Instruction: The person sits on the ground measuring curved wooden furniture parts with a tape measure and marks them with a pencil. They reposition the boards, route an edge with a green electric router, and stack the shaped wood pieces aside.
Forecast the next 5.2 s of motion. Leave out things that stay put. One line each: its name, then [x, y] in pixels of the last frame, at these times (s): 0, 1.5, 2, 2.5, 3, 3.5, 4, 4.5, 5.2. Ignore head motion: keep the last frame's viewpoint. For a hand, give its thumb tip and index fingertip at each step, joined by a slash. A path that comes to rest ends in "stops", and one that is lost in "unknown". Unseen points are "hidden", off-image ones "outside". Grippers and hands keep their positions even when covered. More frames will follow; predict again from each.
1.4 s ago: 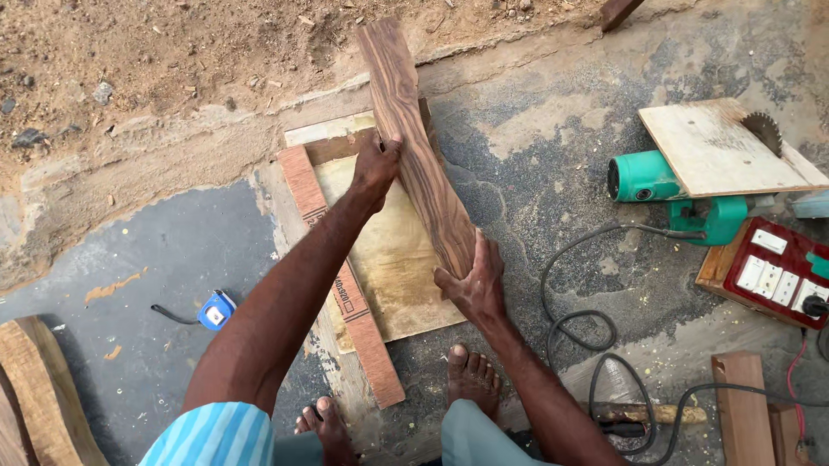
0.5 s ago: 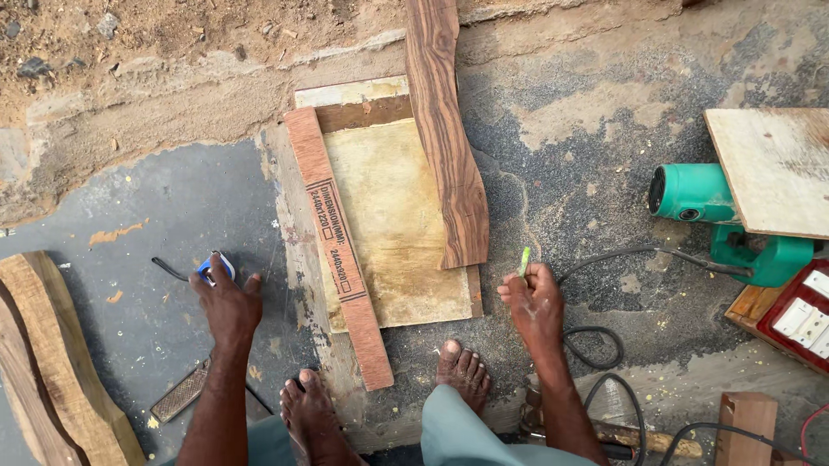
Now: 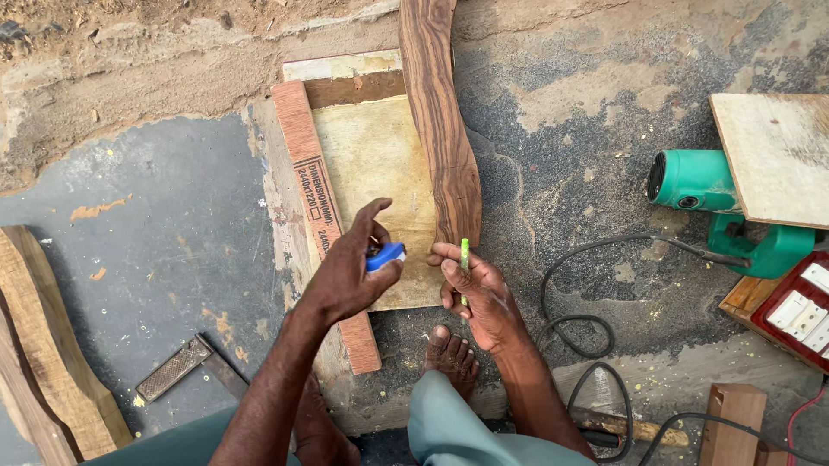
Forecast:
blue tape measure: [383, 256] [422, 196] [422, 196] [424, 195] [427, 191] [427, 192] [426, 192] [426, 191] [420, 179]
green pencil: [464, 271] [552, 186] [588, 197] [585, 189] [523, 199] [517, 201] [515, 201] [515, 199] [557, 214]
left hand: [383, 267]/[374, 207] [434, 195]/[425, 188] [435, 195]/[426, 188] [434, 193]/[428, 188] [438, 192]/[430, 186] [439, 193]/[431, 186] [438, 192]/[430, 185] [437, 192]/[430, 186] [433, 180]/[426, 176]
right hand: [452, 272]/[442, 259] [526, 176]/[533, 169] [599, 168]/[568, 186] [558, 177]/[552, 178] [485, 198]/[484, 187] [484, 197]/[484, 188] [483, 198]/[482, 188] [483, 198]/[482, 188] [523, 205]/[523, 194]

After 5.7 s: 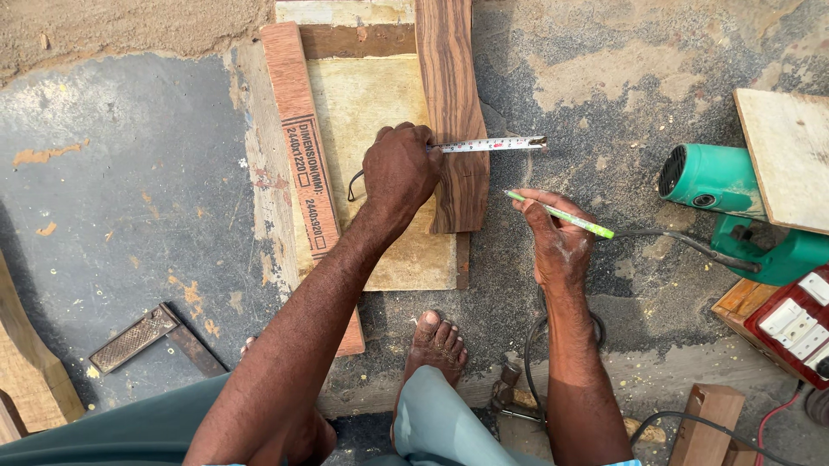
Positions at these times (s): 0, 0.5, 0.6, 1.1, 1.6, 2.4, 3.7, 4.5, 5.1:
blue tape measure: [430, 149] [429, 148] [428, 148] [433, 148] [434, 148] [433, 149] [196, 267] stops
green pencil: [560, 214] [560, 207] [556, 199] [523, 165] [521, 165] [522, 166] hidden hidden hidden
reddish printed plywood strip: [311, 186] [311, 186] [311, 186] [311, 186] [311, 186] [311, 186] [438, 144] [443, 147] [445, 148]
left hand: [436, 152]/[424, 150] [435, 152]/[426, 149] [436, 152]/[425, 149] [441, 150]/[430, 146] [440, 149]/[430, 144] [438, 149]/[429, 145] [444, 136]/[407, 98] [446, 139]/[430, 100] [446, 138]/[430, 98]
right hand: [526, 205]/[525, 193] [526, 197]/[524, 184] [517, 190]/[515, 177] [488, 159]/[488, 149] [490, 159]/[488, 149] [498, 164]/[495, 158] [412, 270]/[449, 219] stops

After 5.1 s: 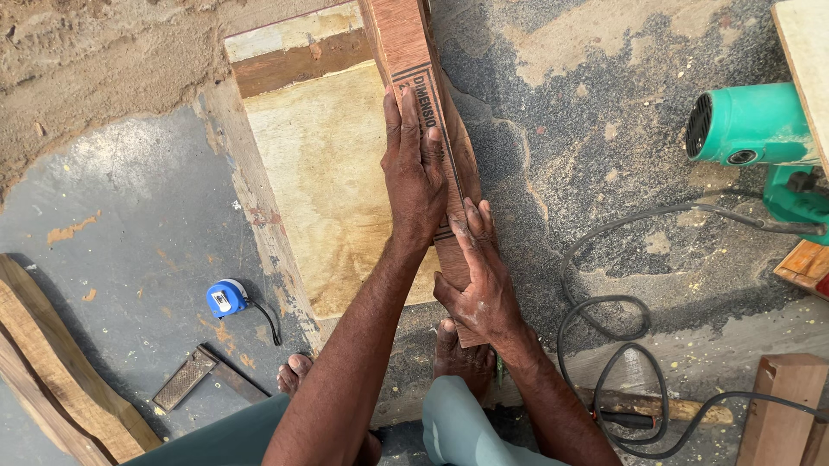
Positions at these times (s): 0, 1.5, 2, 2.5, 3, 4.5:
reddish printed plywood strip: [434, 142] [424, 153] [429, 178] [435, 177] stops
green electric cutter with plywood base: [785, 129] [785, 129] outside [784, 135] [593, 222] [567, 176]
left hand: [435, 130]/[410, 90] [442, 223]/[414, 113] [449, 238]/[423, 121] [453, 231]/[432, 114] [455, 238]/[433, 117] [468, 237]/[439, 123]
right hand: [432, 274]/[454, 218] [435, 289]/[454, 235] outside/[800, 185] outside [574, 297]/[613, 233] [560, 269]/[597, 204]

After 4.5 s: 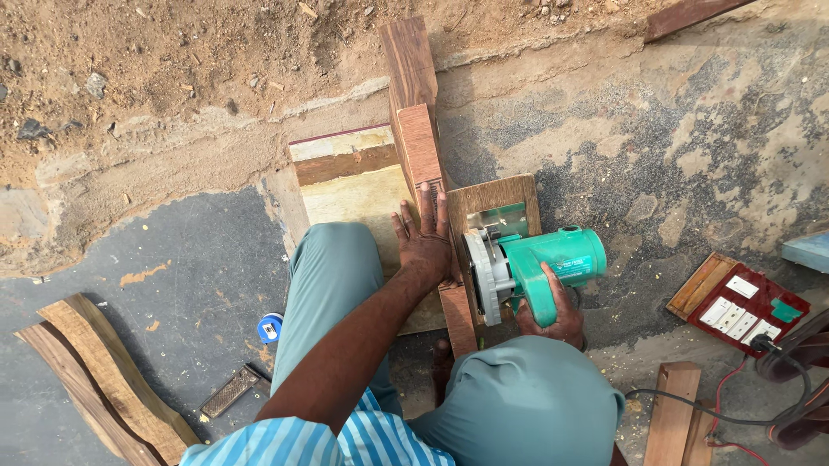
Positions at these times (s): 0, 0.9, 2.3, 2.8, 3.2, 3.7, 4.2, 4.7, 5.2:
green electric cutter with plywood base: [526, 265] [589, 188] [528, 279] [528, 273] [526, 257] [518, 221] [594, 174] [689, 192] [702, 217]
left hand: [459, 277]/[439, 195] [453, 286]/[433, 202] [448, 264]/[438, 192] [456, 275]/[439, 196] [455, 276]/[439, 197] [456, 282]/[440, 200] [449, 283]/[435, 200] [436, 289]/[419, 204] [448, 281]/[433, 191]
right hand: [523, 306]/[546, 265] [585, 233]/[625, 192] [527, 319]/[549, 280] [530, 316]/[551, 276] [527, 303]/[549, 262] [523, 266]/[543, 224] [619, 201]/[647, 161] [724, 243]/[710, 237] [709, 242]/[690, 237]

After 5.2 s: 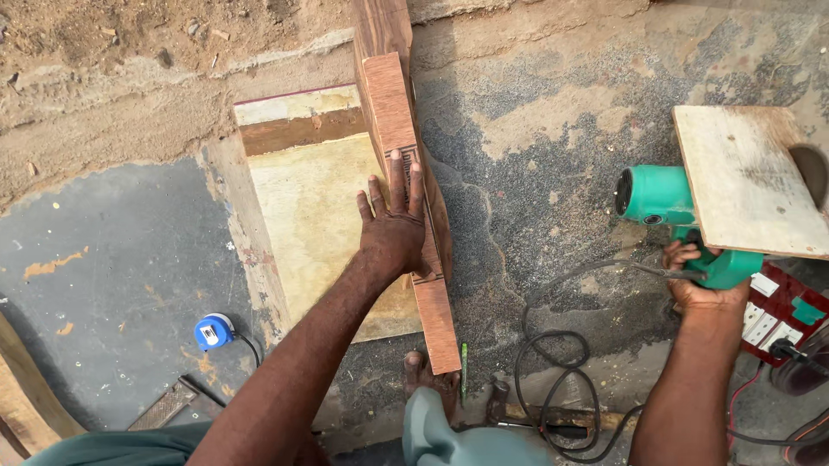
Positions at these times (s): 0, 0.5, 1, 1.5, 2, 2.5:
long dark-grained curved wooden board: [414, 123] [414, 123] [403, 136] [401, 130] [398, 130] [393, 132]
reddish printed plywood strip: [412, 214] [341, 236] [329, 247] stops
left hand: [430, 272]/[413, 166] [364, 239]/[337, 174] [399, 183]/[414, 193] [395, 217]/[393, 228] [389, 225]/[388, 242] [381, 228]/[380, 249]
right hand: [722, 231]/[700, 227] [495, 283]/[519, 257] [409, 277]/[461, 231] [443, 279]/[444, 251] [437, 267]/[437, 248] [441, 259]/[434, 251]

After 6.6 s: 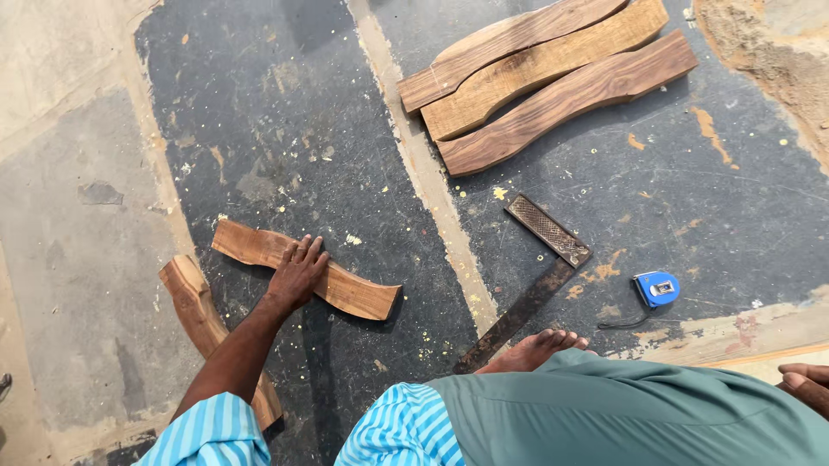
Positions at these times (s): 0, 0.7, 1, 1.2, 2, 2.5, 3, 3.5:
blue tape measure: [657, 289] [657, 289] [657, 289] [657, 289] [657, 289] [657, 289] [675, 316] outside
shorter brown curved wooden piece: [307, 271] [768, 239] outside outside outside outside stops
left hand: [313, 278]/[331, 249] [751, 281]/[685, 212] outside [813, 458]/[777, 398] outside [641, 298]/[630, 285] [658, 291]/[643, 285] outside

